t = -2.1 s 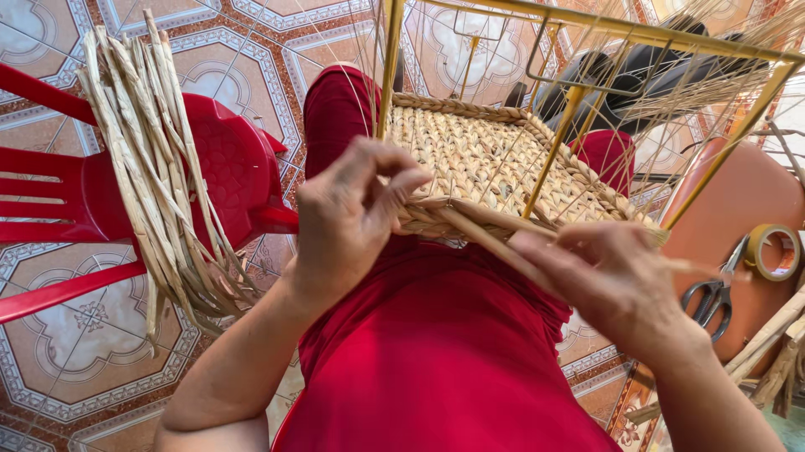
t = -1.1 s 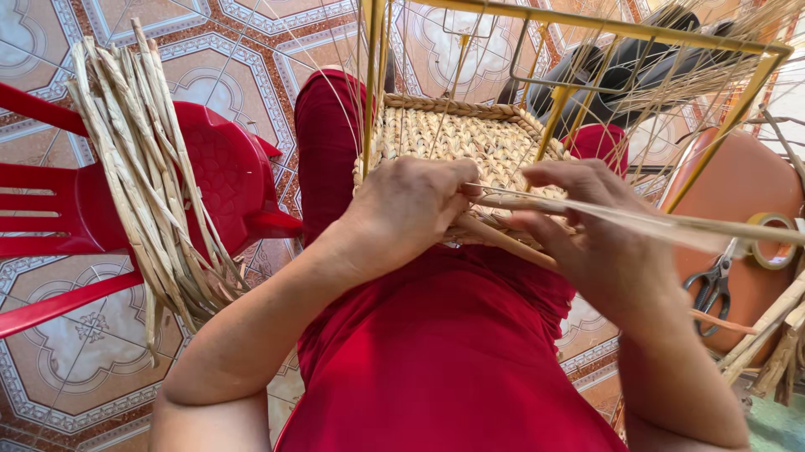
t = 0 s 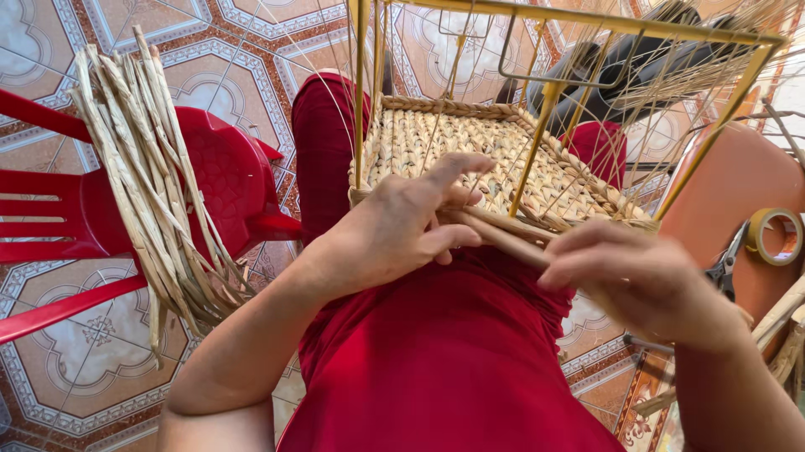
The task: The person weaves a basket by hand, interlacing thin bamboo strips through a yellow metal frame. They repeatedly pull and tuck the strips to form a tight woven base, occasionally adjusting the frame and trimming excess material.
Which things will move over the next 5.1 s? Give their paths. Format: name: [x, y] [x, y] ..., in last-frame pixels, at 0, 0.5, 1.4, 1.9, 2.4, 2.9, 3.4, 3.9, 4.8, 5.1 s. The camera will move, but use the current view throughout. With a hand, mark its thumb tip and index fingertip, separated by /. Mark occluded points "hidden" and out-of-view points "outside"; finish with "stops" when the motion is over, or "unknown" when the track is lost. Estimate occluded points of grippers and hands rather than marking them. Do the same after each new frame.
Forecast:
woven basket with yellow metal frame: [478, 157] [424, 145] [454, 152] [475, 151] [465, 157] [457, 176] [473, 179] [485, 178] [482, 158] [479, 159]
left hand: [470, 225]/[476, 187] [434, 182]/[438, 172] [451, 181]/[440, 158] [493, 227]/[486, 212] [493, 197]/[491, 191] [476, 284]/[481, 213] [472, 252]/[498, 210] [522, 247]/[533, 227] [535, 213]/[537, 201] [546, 202]/[547, 199]
right hand: [564, 282]/[540, 267] [482, 180]/[483, 168] [548, 237]/[563, 213] [519, 187]/[505, 164] [532, 152]/[524, 130] [552, 205]/[541, 165] [647, 271]/[640, 273] [673, 304]/[631, 282] [589, 232]/[609, 202] [602, 239]/[611, 220]

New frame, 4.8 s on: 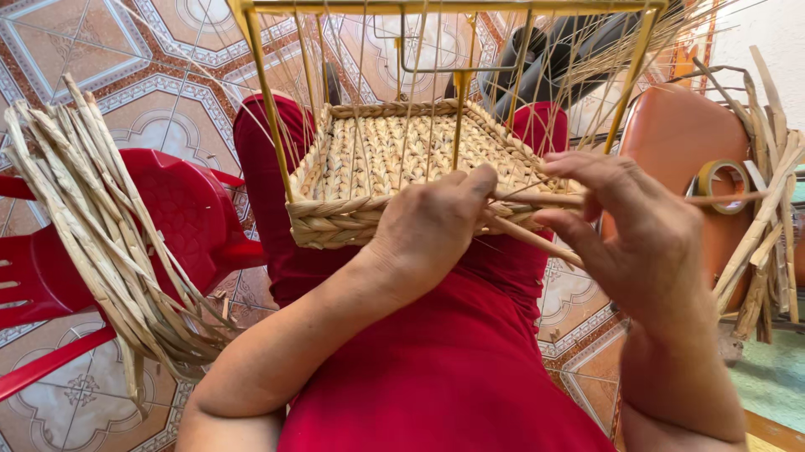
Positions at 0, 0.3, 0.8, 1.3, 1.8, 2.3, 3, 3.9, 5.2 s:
woven basket with yellow metal frame: [421, 153] [418, 155] [426, 155] [424, 153] [423, 154] [432, 156] [437, 162] [448, 165] [452, 159]
left hand: [485, 201]/[486, 189] [487, 191]/[489, 187] [508, 217]/[507, 204] [501, 196]/[495, 190] [511, 197]/[511, 190] [536, 227]/[529, 194] [529, 196]/[520, 191] [523, 211]/[516, 189] [587, 206]/[594, 196]
right hand: [534, 216]/[550, 182] [556, 218]/[561, 199] [581, 235]/[560, 213] [532, 219]/[530, 213] [576, 218]/[588, 209] [585, 241]/[594, 220] [553, 226]/[554, 214] [609, 244]/[624, 222] [635, 208]/[646, 183]

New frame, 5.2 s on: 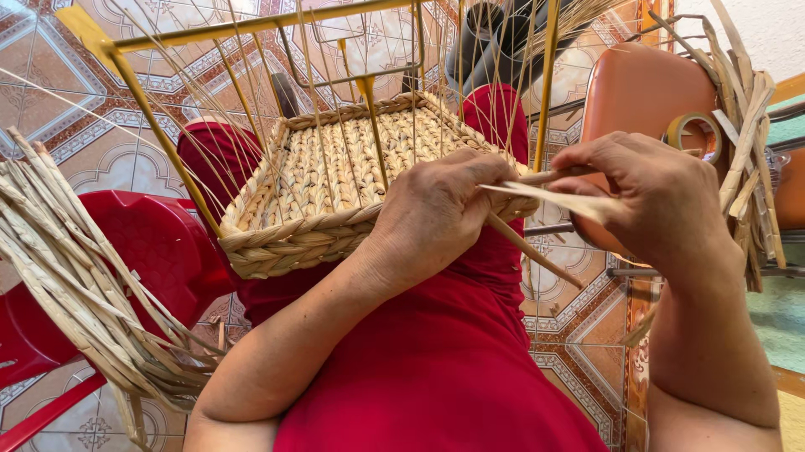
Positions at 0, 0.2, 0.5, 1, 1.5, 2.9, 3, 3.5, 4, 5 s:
woven basket with yellow metal frame: [365, 163] [369, 164] [366, 162] [371, 169] [366, 168] [364, 164] [365, 169] [374, 182] [369, 183] [343, 103]
left hand: [503, 192]/[510, 181] [494, 183]/[501, 174] [484, 200]/[476, 169] [501, 189]/[494, 184] [519, 191]/[504, 177] [412, 249]/[409, 200] [404, 259]/[396, 208] [326, 269]/[312, 229] [317, 281]/[250, 242] [356, 213]/[342, 189]
right hand: [559, 187]/[567, 159] [557, 186]/[570, 178] [557, 228]/[561, 211] [553, 192]/[548, 181] [538, 174]/[542, 164] [481, 236]/[482, 184] [497, 240]/[513, 175] [549, 226]/[560, 186] [555, 196]/[552, 180] [516, 66]/[521, 61]

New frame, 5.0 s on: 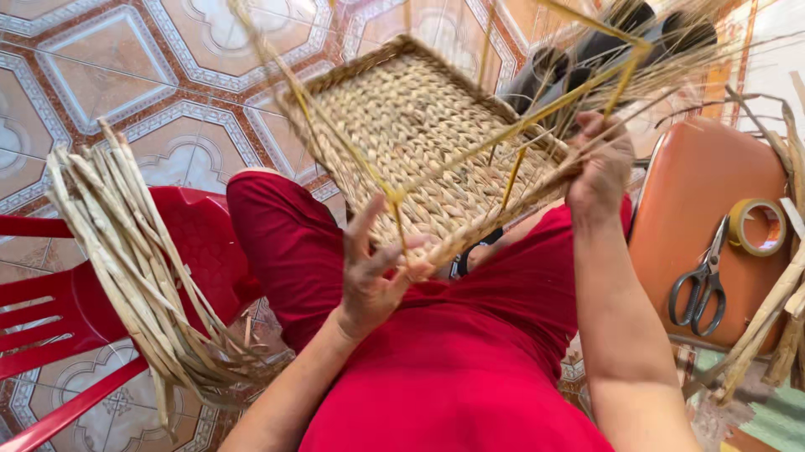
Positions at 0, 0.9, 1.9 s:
woven basket with yellow metal frame: [421, 144] [432, 110] [446, 104]
black-handled scissors: [707, 272] [707, 272] [683, 242]
left hand: [430, 258]/[422, 235] [381, 216]/[394, 206] [399, 189]/[389, 165]
right hand: [590, 125]/[597, 123] [625, 170]/[635, 156] [667, 237]/[699, 232]

